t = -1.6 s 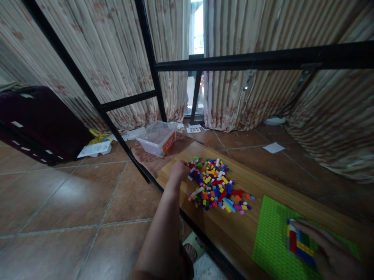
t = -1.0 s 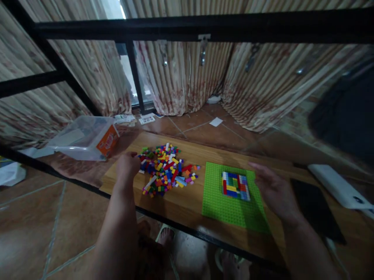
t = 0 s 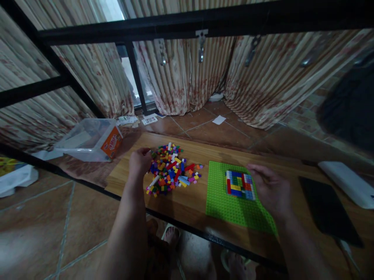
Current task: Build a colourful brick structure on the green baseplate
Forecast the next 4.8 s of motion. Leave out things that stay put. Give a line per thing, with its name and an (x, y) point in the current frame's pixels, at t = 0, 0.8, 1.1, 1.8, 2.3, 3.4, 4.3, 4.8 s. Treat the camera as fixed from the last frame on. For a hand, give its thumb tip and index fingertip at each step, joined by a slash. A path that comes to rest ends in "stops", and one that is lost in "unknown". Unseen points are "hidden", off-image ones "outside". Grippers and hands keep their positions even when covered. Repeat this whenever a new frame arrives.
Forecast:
small red brick: hidden hidden hidden (205, 168) (199, 178) (193, 182) (242, 185) (241, 183)
left hand: (151, 153)/(151, 151) (160, 154)/(162, 153) (171, 154)/(174, 153) (205, 170)/(207, 170) (168, 147)/(173, 151) (174, 151)/(175, 150) (181, 154)/(182, 153) (180, 154)/(181, 153)
right hand: (252, 170)/(247, 168) (196, 180)/(193, 176) (190, 174)/(189, 173) (207, 172)/(203, 173) (203, 178)/(201, 180) (196, 184)/(193, 186) (245, 187)/(239, 183) (244, 187)/(238, 181)

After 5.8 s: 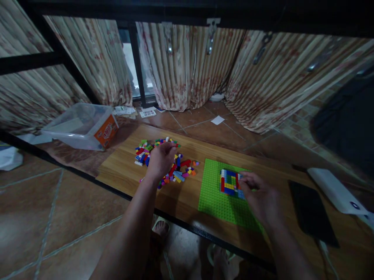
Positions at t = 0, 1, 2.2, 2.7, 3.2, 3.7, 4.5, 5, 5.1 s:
small white brick: hidden hidden (224, 176) (237, 182) (237, 182) (240, 178) (241, 177) hidden hidden
left hand: (176, 149)/(178, 149) (166, 147)/(170, 147) (168, 148)/(171, 148) (172, 148)/(174, 147) (172, 149)/(174, 148) (172, 149)/(174, 149) (171, 150)/(173, 148) (160, 144)/(163, 142) (156, 143)/(159, 140)
right hand: (240, 181)/(237, 175) (176, 183)/(172, 180) (225, 179)/(222, 177) (240, 187)/(236, 181) (238, 187)/(234, 176) (241, 185)/(241, 179) (243, 182)/(243, 178) (235, 174)/(236, 172) (226, 175)/(226, 174)

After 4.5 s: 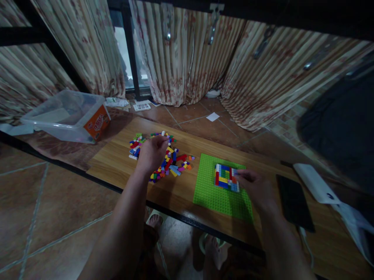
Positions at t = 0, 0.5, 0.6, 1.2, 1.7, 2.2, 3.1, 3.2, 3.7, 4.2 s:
small light blue brick: hidden hidden hidden hidden hidden hidden (227, 173) (230, 176) (229, 181) hidden
left hand: (167, 144)/(169, 142) (157, 137)/(159, 135) (152, 136)/(155, 133) (145, 135)/(149, 131) (142, 135)/(146, 131) (145, 135)/(148, 131) (153, 136)/(155, 134) (155, 137)/(157, 134) (160, 138)/(163, 135) (163, 163)/(165, 161)
right hand: (236, 176)/(237, 173) (230, 168)/(231, 167) (221, 169)/(222, 168) (161, 188)/(155, 186) (154, 183)/(152, 184) (156, 184)/(155, 186) (231, 175)/(227, 175) (234, 179)/(232, 178) (232, 181)/(229, 181) (192, 176)/(186, 176)

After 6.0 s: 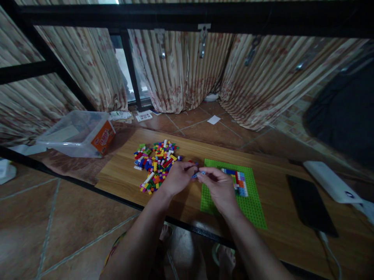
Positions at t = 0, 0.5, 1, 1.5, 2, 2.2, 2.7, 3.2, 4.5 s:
long light blue brick: (198, 174) (193, 176) (190, 185) stops
small orange brick: hidden hidden hidden (199, 173) (199, 177) (197, 181) (195, 183) (199, 185) (238, 191)
left hand: (200, 169)/(201, 176) (187, 157)/(189, 160) (193, 161)/(192, 168) (201, 168)/(199, 175) (192, 159)/(191, 164) (195, 159)/(191, 162) (195, 170)/(195, 166) (195, 172)/(197, 171) (192, 170)/(199, 169)
right hand: (198, 175)/(198, 171) (196, 177)/(194, 177) (193, 178)/(196, 169) (197, 176)/(196, 173) (198, 180)/(195, 174) (196, 184)/(193, 177) (195, 185)/(191, 184) (200, 187)/(196, 185) (241, 193)/(236, 190)

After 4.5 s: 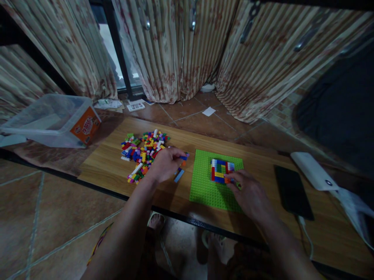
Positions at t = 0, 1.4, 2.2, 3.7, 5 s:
left hand: (182, 161)/(188, 160) (183, 161)/(188, 160) (181, 160)/(186, 159) (165, 157)/(173, 154) (173, 157)/(177, 160)
right hand: (229, 183)/(225, 179) (225, 183)/(223, 180) (225, 177)/(234, 179) (185, 172)/(181, 172) (229, 176)/(228, 176)

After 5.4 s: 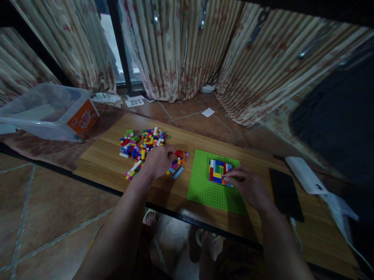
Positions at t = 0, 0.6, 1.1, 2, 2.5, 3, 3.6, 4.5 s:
left hand: (173, 155)/(177, 157) (172, 155)/(175, 157) (171, 155)/(174, 156) (169, 154)/(173, 154) (165, 152)/(169, 152) (164, 152)/(168, 154) (162, 151)/(167, 154) (171, 154)/(175, 157)
right hand: (224, 178)/(224, 178) (225, 177)/(226, 179) (228, 176)/(231, 177) (223, 175)/(228, 177) (234, 166)/(234, 172) (195, 168)/(188, 165) (177, 165)/(172, 163) (226, 172)/(224, 171)

